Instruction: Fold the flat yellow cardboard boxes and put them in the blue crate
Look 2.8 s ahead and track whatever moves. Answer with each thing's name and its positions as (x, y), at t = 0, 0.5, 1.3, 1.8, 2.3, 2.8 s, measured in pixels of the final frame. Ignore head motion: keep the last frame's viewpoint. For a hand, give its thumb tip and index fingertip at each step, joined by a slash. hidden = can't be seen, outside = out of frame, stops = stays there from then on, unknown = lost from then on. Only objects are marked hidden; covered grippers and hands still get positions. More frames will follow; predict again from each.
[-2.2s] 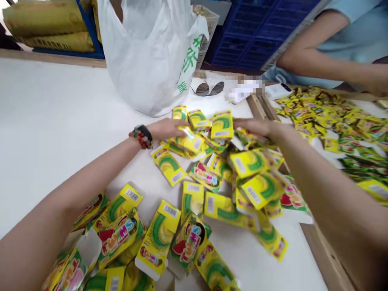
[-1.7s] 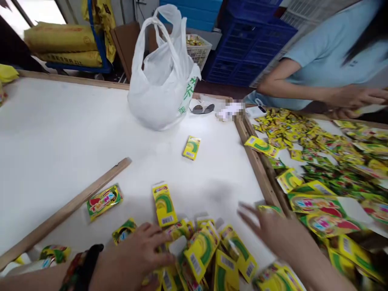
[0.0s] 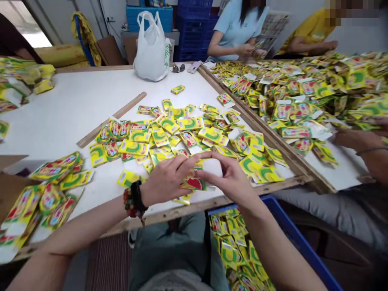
yellow cardboard box: (197, 177) (216, 211) (242, 240) hidden hidden hidden
yellow cardboard box: hidden hidden hidden (225, 151) (206, 207) (208, 204)
left hand: (196, 185)/(199, 156) (220, 214)/(209, 195) (233, 231)/(219, 197) (212, 200)/(199, 180) (215, 206)/(203, 195) (215, 204)/(205, 187)
right hand: (197, 174)/(194, 158) (221, 208)/(213, 190) (234, 219)/(227, 200) (222, 152)/(222, 151) (211, 196)/(206, 180) (208, 198)/(201, 188)

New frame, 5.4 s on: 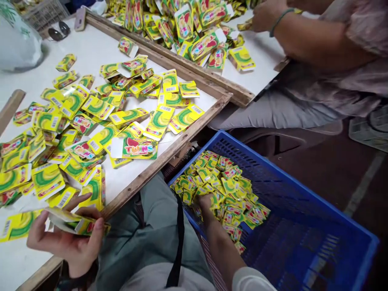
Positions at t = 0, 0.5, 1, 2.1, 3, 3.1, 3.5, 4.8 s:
yellow cardboard box: (74, 221) (77, 225) hidden (78, 229) hidden hidden hidden hidden
yellow cardboard box: (93, 188) (93, 188) (93, 188) (93, 188) (77, 207) (71, 229) (98, 211) (110, 212)
right hand: (202, 190)/(205, 191) (169, 130)/(178, 101) (117, 138)/(126, 126) (64, 232)/(63, 215) (50, 239)/(61, 206) (16, 254)/(34, 213) (34, 258)/(38, 232) (45, 257)/(40, 241)

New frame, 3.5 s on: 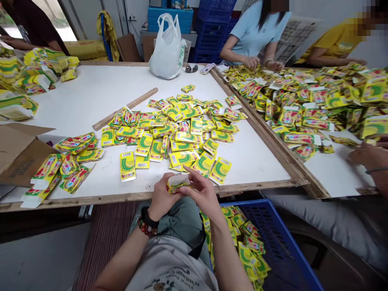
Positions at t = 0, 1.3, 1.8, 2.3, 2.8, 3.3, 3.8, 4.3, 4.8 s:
yellow cardboard box: (178, 184) (189, 191) (183, 191) hidden hidden hidden hidden hidden hidden
yellow cardboard box: hidden hidden hidden (179, 162) (187, 188) (186, 188) hidden hidden hidden
yellow cardboard box: (127, 166) (127, 166) (127, 166) (127, 166) (127, 166) (127, 166) (128, 160) (172, 181) (186, 192)
left hand: (184, 189)/(175, 175) (195, 199)/(182, 177) (193, 197)/(187, 177) (174, 163)/(183, 158) (191, 192)/(184, 176) (192, 195)/(184, 175) (144, 168)/(126, 153) (175, 188)/(164, 165) (194, 197)/(182, 181)
right hand: (180, 186)/(180, 174) (185, 190)/(181, 179) (183, 193)/(179, 177) (206, 178)/(203, 164) (192, 181)/(184, 172) (186, 182)/(182, 173) (208, 201)/(209, 188) (174, 194)/(170, 172) (187, 185)/(183, 174)

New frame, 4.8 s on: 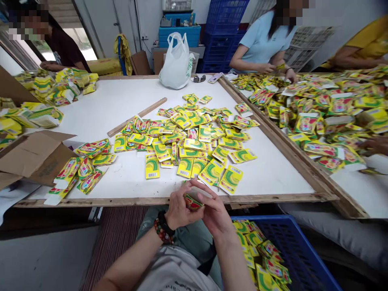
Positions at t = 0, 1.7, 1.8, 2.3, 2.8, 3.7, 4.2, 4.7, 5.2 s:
yellow cardboard box: (120, 143) (121, 142) (121, 141) (190, 184) (197, 199) (212, 219) hidden hidden hidden
yellow cardboard box: hidden hidden hidden hidden hidden hidden (180, 192) (194, 196) (193, 192)
left hand: (203, 205)/(190, 187) (129, 150)/(116, 138) (132, 150)/(116, 134) (190, 195)/(184, 179) (203, 203)/(194, 187) (184, 190)/(192, 176) (179, 171)/(183, 171) (197, 200)/(191, 187) (200, 201)/(193, 185)
right hand: (195, 192)/(191, 181) (211, 209)/(209, 197) (200, 206)/(196, 195) (185, 191)/(192, 170) (202, 190)/(194, 185) (216, 210)/(212, 195) (186, 185)/(185, 172) (196, 186)/(190, 180) (187, 199)/(184, 185)

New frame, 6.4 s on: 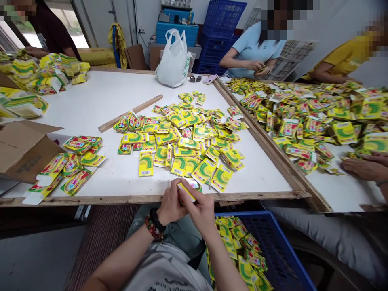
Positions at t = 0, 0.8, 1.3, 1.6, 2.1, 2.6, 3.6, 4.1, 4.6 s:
yellow cardboard box: (146, 163) (147, 161) (182, 187) (188, 190) (196, 187) (196, 196) hidden hidden hidden
yellow cardboard box: hidden hidden (163, 155) (163, 155) (163, 155) (163, 155) (165, 150) (183, 187) (185, 194)
left hand: (190, 200)/(184, 182) (153, 166)/(139, 153) unknown
right hand: (181, 191)/(178, 180) (209, 207)/(210, 195) (172, 187)/(190, 166) (183, 191)/(208, 171) (199, 188)/(195, 172) (196, 189)/(196, 175) (220, 213)/(229, 193) (187, 182)/(179, 178) (183, 190)/(180, 180)

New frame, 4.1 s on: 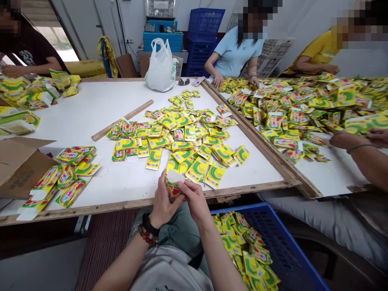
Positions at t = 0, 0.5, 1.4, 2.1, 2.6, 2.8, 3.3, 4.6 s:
yellow cardboard box: (174, 186) (177, 193) (218, 202) hidden hidden hidden hidden hidden
yellow cardboard box: (155, 158) (155, 158) (155, 157) (186, 189) (189, 196) (186, 194) (186, 194) hidden
yellow cardboard box: (182, 184) (182, 184) (182, 184) (182, 184) (182, 184) (182, 184) (182, 184) (181, 193)
left hand: (178, 190)/(166, 171) (185, 196)/(175, 178) (157, 166)/(157, 158) (194, 197)/(182, 175) (192, 204)/(186, 187) (193, 200)/(188, 179) (193, 203)/(190, 183) (188, 199)/(180, 178)
right hand: (178, 181)/(171, 178) (175, 190)/(173, 180) (227, 199)/(229, 189) (186, 201)/(188, 181) (188, 188)/(185, 176) (186, 193)/(183, 183) (189, 201)/(184, 186) (180, 189)/(177, 182)

